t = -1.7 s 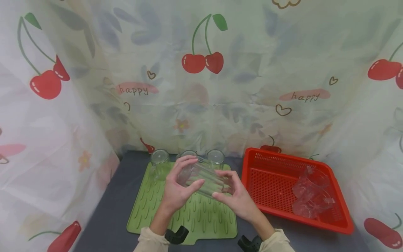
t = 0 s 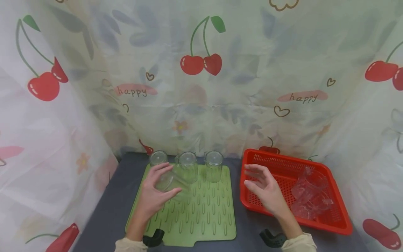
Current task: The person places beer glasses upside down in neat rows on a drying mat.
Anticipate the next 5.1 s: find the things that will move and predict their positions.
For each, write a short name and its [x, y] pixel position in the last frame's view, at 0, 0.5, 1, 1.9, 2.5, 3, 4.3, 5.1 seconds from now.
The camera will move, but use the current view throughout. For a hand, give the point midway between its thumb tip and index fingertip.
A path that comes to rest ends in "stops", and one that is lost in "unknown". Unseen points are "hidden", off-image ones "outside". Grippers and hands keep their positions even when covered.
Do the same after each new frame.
clear glass beer mug: [172, 183] [163, 187] [161, 190] [159, 193] stops
left hand: [179, 176] [172, 179] [169, 182] [167, 184] [170, 184] [159, 183] [151, 198] [153, 202]
right hand: [246, 172] [252, 171] [257, 170] [264, 169] [267, 170] [270, 170] [296, 170] [306, 174]

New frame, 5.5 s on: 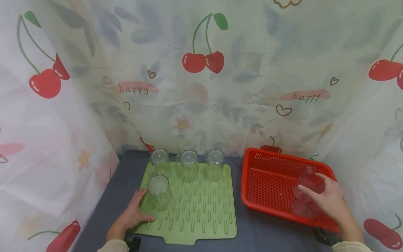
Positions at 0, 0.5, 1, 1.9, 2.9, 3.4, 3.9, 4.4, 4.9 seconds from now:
clear glass beer mug: [309, 206] [309, 206] [309, 206] [309, 206] [306, 199] [301, 193] [293, 186] [281, 180] [271, 177]
right hand: [305, 177] [304, 179] [300, 186] [303, 187] [302, 179] [300, 173] [297, 169] [288, 166] [279, 164]

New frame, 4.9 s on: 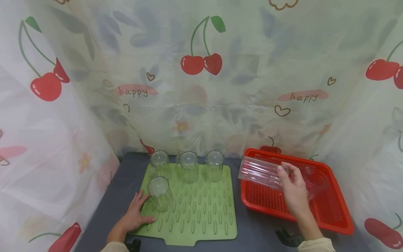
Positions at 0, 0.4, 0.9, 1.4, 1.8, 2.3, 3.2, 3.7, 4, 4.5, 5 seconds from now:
clear glass beer mug: [264, 174] [259, 172] [253, 173] [246, 173] [236, 176] [221, 186] [215, 190] [213, 190] [210, 191] [205, 193] [201, 191]
left hand: [155, 202] [151, 198] [145, 187] [154, 172] [172, 170] [196, 176] [210, 182] stops
right hand: [278, 164] [273, 162] [266, 163] [261, 164] [251, 167] [236, 172] [229, 175] [224, 178] [221, 180] [218, 186] [231, 184]

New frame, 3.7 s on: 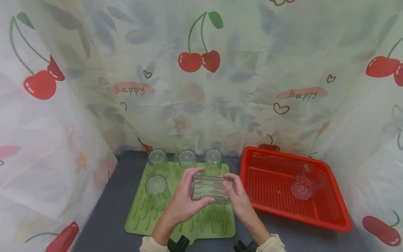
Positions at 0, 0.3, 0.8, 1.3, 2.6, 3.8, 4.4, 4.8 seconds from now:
clear glass beer mug: [211, 188] [208, 190] [203, 191] [199, 190] [191, 191] [190, 191] stops
left hand: [209, 181] [208, 183] [205, 179] [207, 181] [201, 181] [201, 181] [187, 175] [168, 174]
right hand: [223, 177] [220, 179] [216, 184] [229, 183] [269, 176] [277, 172] [283, 169] [286, 167]

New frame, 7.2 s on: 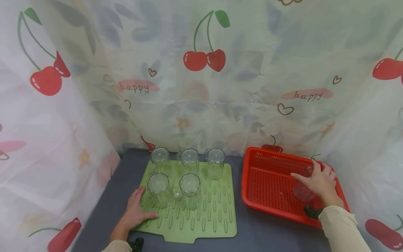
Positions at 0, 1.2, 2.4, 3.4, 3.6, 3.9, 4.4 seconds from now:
clear glass beer mug: [308, 184] [304, 185] [288, 174] [268, 171] [264, 171] [259, 172] [253, 173]
right hand: [299, 165] [296, 173] [289, 163] [277, 161] [273, 161] [270, 162] [264, 163]

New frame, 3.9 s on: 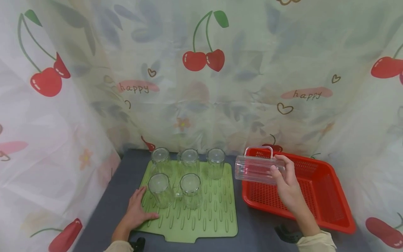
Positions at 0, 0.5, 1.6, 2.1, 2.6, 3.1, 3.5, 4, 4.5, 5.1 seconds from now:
clear glass beer mug: [259, 170] [252, 173] [239, 179] [232, 180] [224, 182] stops
left hand: [154, 197] [152, 195] [146, 173] [181, 170] [209, 174] [220, 179] [221, 179] [222, 178] [227, 178] [233, 179]
right hand: [270, 161] [264, 163] [253, 168] [246, 169] [241, 170] [239, 171] [237, 172] [234, 175] [237, 175] [254, 171]

